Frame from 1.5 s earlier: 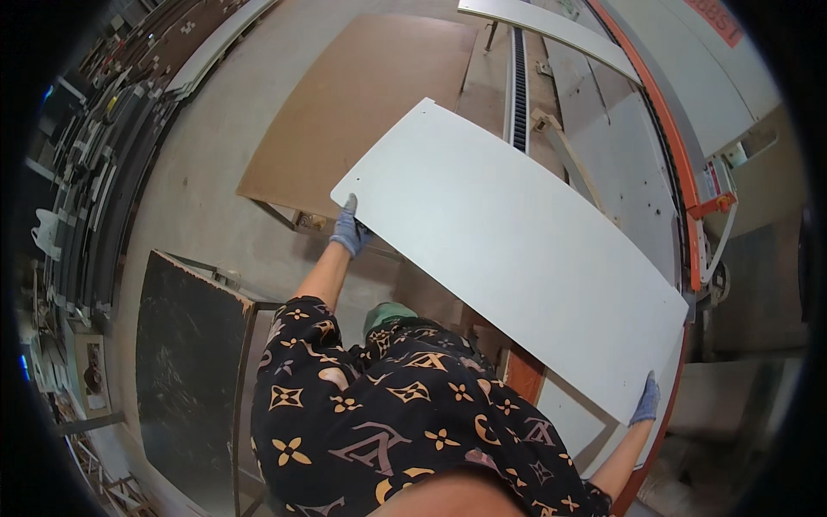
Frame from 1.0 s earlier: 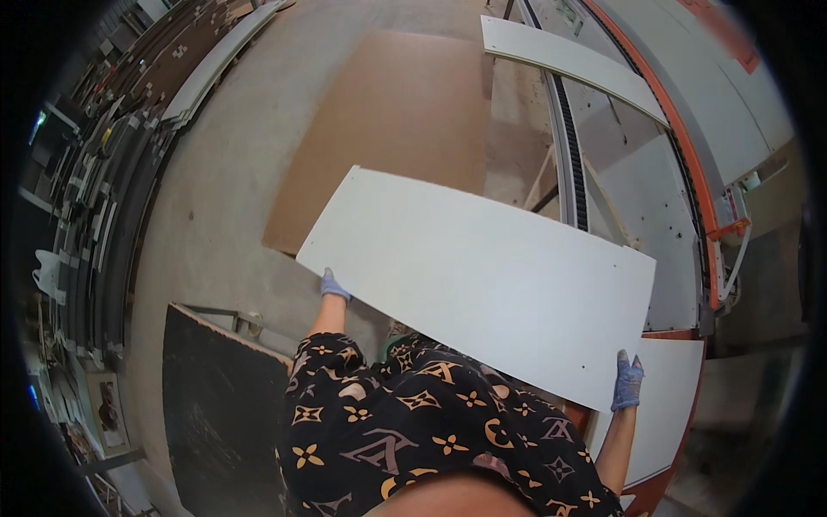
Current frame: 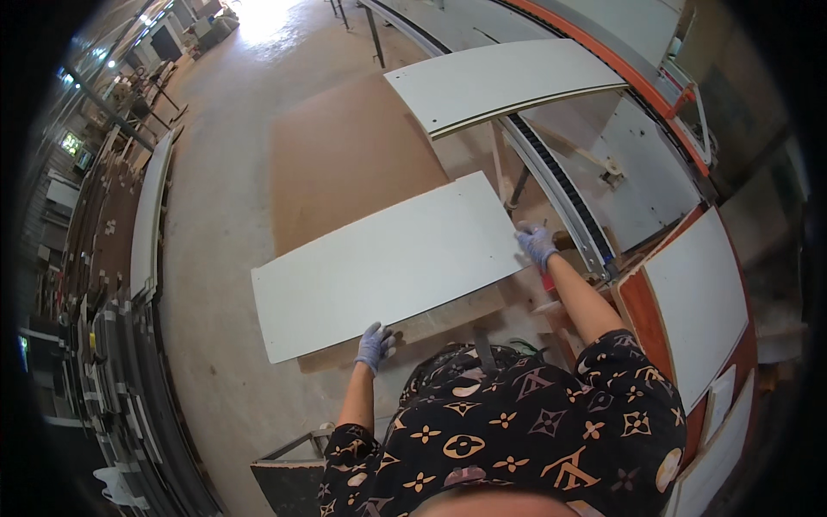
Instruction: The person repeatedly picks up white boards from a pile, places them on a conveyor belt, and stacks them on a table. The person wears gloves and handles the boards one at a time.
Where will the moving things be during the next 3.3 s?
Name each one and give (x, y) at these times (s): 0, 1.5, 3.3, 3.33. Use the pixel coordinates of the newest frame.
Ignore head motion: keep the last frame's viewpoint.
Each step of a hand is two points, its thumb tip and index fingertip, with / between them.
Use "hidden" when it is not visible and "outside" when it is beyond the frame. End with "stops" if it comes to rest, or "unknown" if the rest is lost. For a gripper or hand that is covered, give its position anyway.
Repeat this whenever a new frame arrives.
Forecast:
long white board: (388, 265) (523, 255) stops
long white board with edge groove: (504, 80) (550, 168) (371, 285) (371, 286)
left hand: (382, 326)/(380, 322) (481, 268)/(493, 272) (285, 371)/(292, 373) (290, 373)/(296, 375)
right hand: (513, 235)/(517, 223) (648, 197)/(635, 201) (474, 291)/(464, 291) (473, 297)/(467, 298)

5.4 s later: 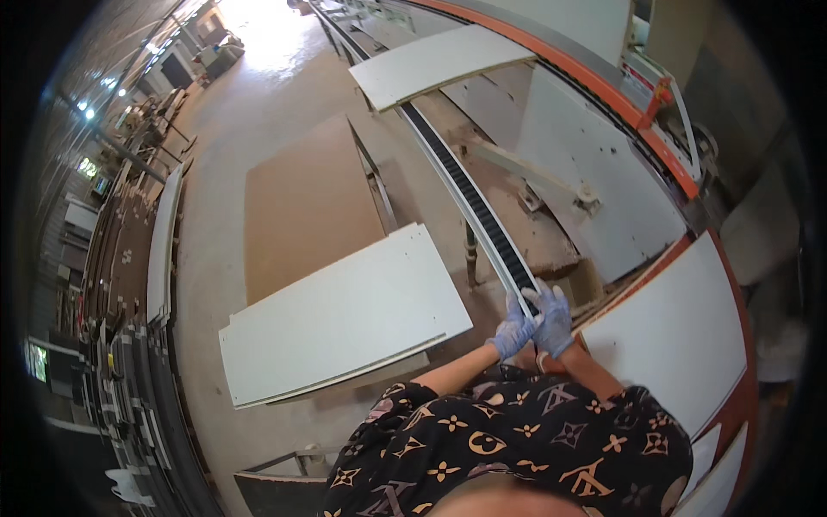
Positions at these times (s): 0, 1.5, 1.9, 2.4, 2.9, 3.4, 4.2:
wide white board: (437, 65) (491, 126) (501, 163) (547, 212) (565, 237) (419, 296) (345, 323)
left hand: (541, 315)/(508, 289) (451, 196)/(456, 207) (485, 233)/(482, 245) (518, 303)/(512, 301) (508, 352)/(503, 339) (346, 386)/(353, 376) (258, 400)/(266, 401)
right hand: (522, 315)/(526, 293) (575, 341)/(583, 327) (577, 334)/(584, 323) (607, 259)/(615, 251) (670, 258)/(656, 251) (622, 317)/(612, 302) (429, 363)/(422, 361)

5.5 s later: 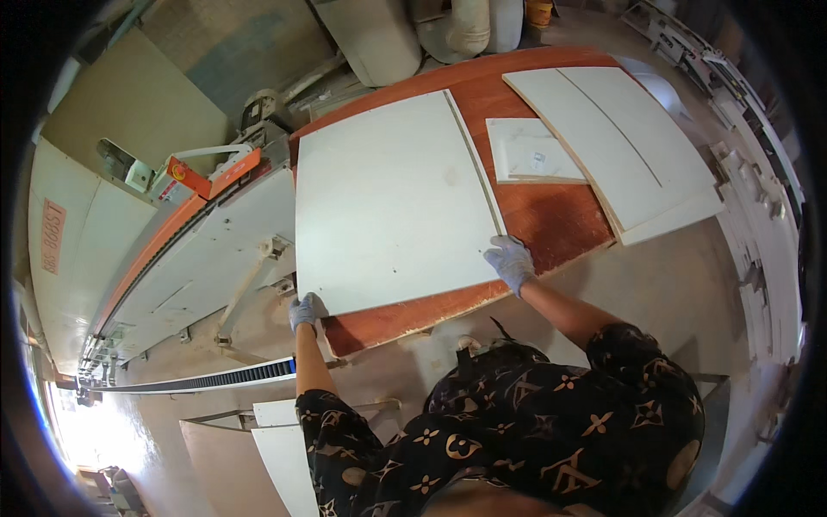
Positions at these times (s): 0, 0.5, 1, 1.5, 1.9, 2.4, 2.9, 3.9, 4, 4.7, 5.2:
square white board with edge groove: (392, 200) (393, 223) (336, 353) (301, 488) (614, 355) stops
pair of large grooved white boards: (620, 142) (620, 142) (620, 142) (620, 142) (620, 142) (620, 142) (622, 158) (593, 185) (585, 191) (571, 195) (570, 193)
left hand: (324, 285)/(317, 286) (299, 320)/(309, 313) (308, 431)/(312, 421) outside outside (398, 411)/(393, 401) (595, 274)/(588, 269) (544, 256)/(537, 253) (532, 269)/(522, 264) (508, 263)/(484, 264) (531, 260)/(496, 270)
right hand: (503, 249)/(511, 237) (530, 241)/(520, 253) (460, 245)/(444, 257) (358, 385)/(350, 382) (390, 437)/(395, 433) (567, 316)/(571, 310) (711, 206)/(723, 212) (642, 289)/(627, 295) (620, 303)/(606, 302) (643, 139)/(643, 136) (643, 152)/(640, 148)

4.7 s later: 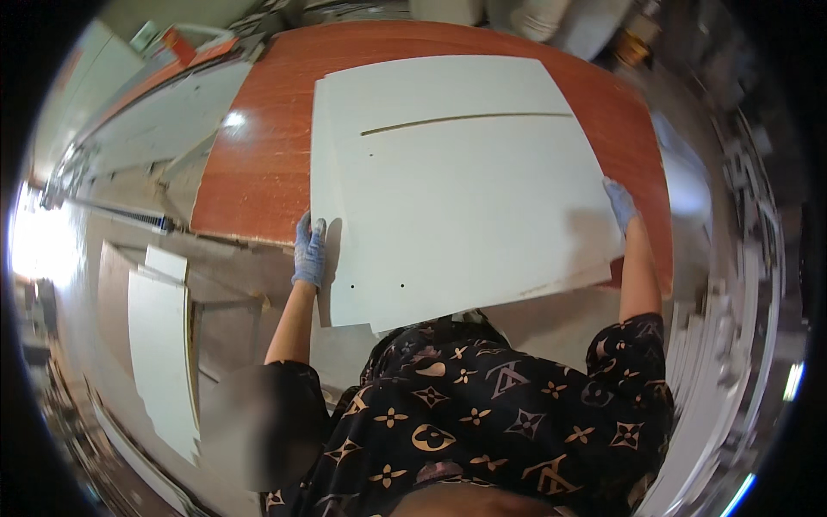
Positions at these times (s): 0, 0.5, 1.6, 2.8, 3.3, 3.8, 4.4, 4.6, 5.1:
pair of large grooved white boards: (459, 187) (449, 185) (300, 212) (171, 359) (168, 372) stops
pair of small white boards: (437, 134) (437, 134) (437, 134) (437, 134) (443, 140) (398, 170) (331, 225) (314, 240) (228, 314)
left hand: (323, 222)/(313, 213) (345, 230)/(322, 224) (251, 355)/(257, 346) (209, 402)/(197, 404) (262, 306)/(254, 291) (366, 207)/(339, 190) (296, 292)/(275, 285) (287, 315)/(267, 313) (222, 406)/(213, 402)
right hand: (605, 180)/(611, 178) (595, 193)/(597, 188) (389, 59)/(377, 74) (303, 291)/(316, 277) (502, 165)/(530, 152) (461, 184)/(488, 175) (342, 278)/(350, 255) (338, 277)/(337, 252) (220, 341)/(224, 339)

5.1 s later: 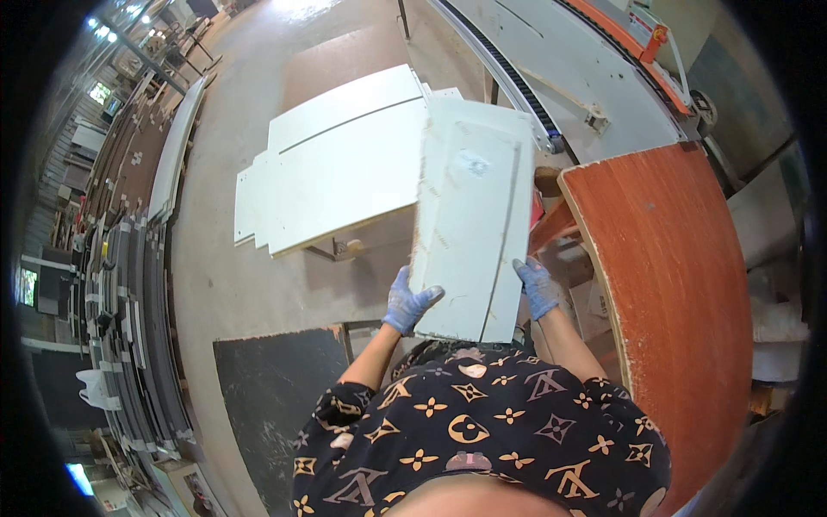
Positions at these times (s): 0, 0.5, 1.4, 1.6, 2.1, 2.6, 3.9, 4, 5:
long white board: (447, 94) (447, 94) (447, 94) (447, 94) (447, 94) (447, 94) (276, 72) (275, 72) hidden
pair of large grooved white boards: (346, 162) (346, 162) (330, 152) (325, 140) (326, 114) (320, 103) (308, 77) stops
pair of small white boards: (472, 220) (361, 175) stops
brown-topped wheeled cart: (346, 62) (346, 62) (348, 54) (341, 49) (339, 29) (337, 22) (311, 14) (308, 16) (294, 30)
left hand: (440, 289)/(422, 268) (326, 213)/(301, 215) (297, 231)/(316, 233) (297, 220)/(317, 225) (293, 167)/(308, 182) (279, 151)/(290, 166) (271, 82)/(258, 83) (273, 79)/(259, 81) unknown
right hand: (514, 260)/(509, 260) (448, 176)/(462, 174) (447, 169)/(454, 188) (439, 154)/(442, 172) (419, 117)/(425, 135) (395, 101)/(402, 119) (285, 72)/(286, 75) (292, 64)/(294, 67) (280, 60)/(282, 55)

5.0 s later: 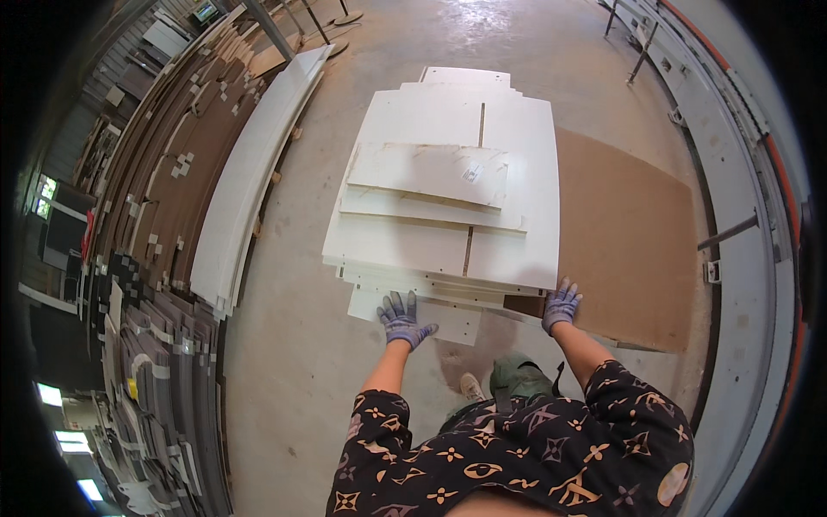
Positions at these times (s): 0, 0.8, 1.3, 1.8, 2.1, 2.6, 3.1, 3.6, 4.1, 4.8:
long white board: hidden (345, 139) (350, 85) (357, 41) (369, 25) (383, 1) outside outside outside outside
brown-topped wheeled cart: (607, 239) (525, 121) (474, 65) (458, 29) (453, 12) outside outside outside outside outside
right hand: (549, 313)/(554, 287) (427, 171)/(449, 144) (398, 103)/(420, 87) (388, 56)/(410, 48) (392, 37)/(412, 31) (400, 9)/(415, 6) outside outside outside outside

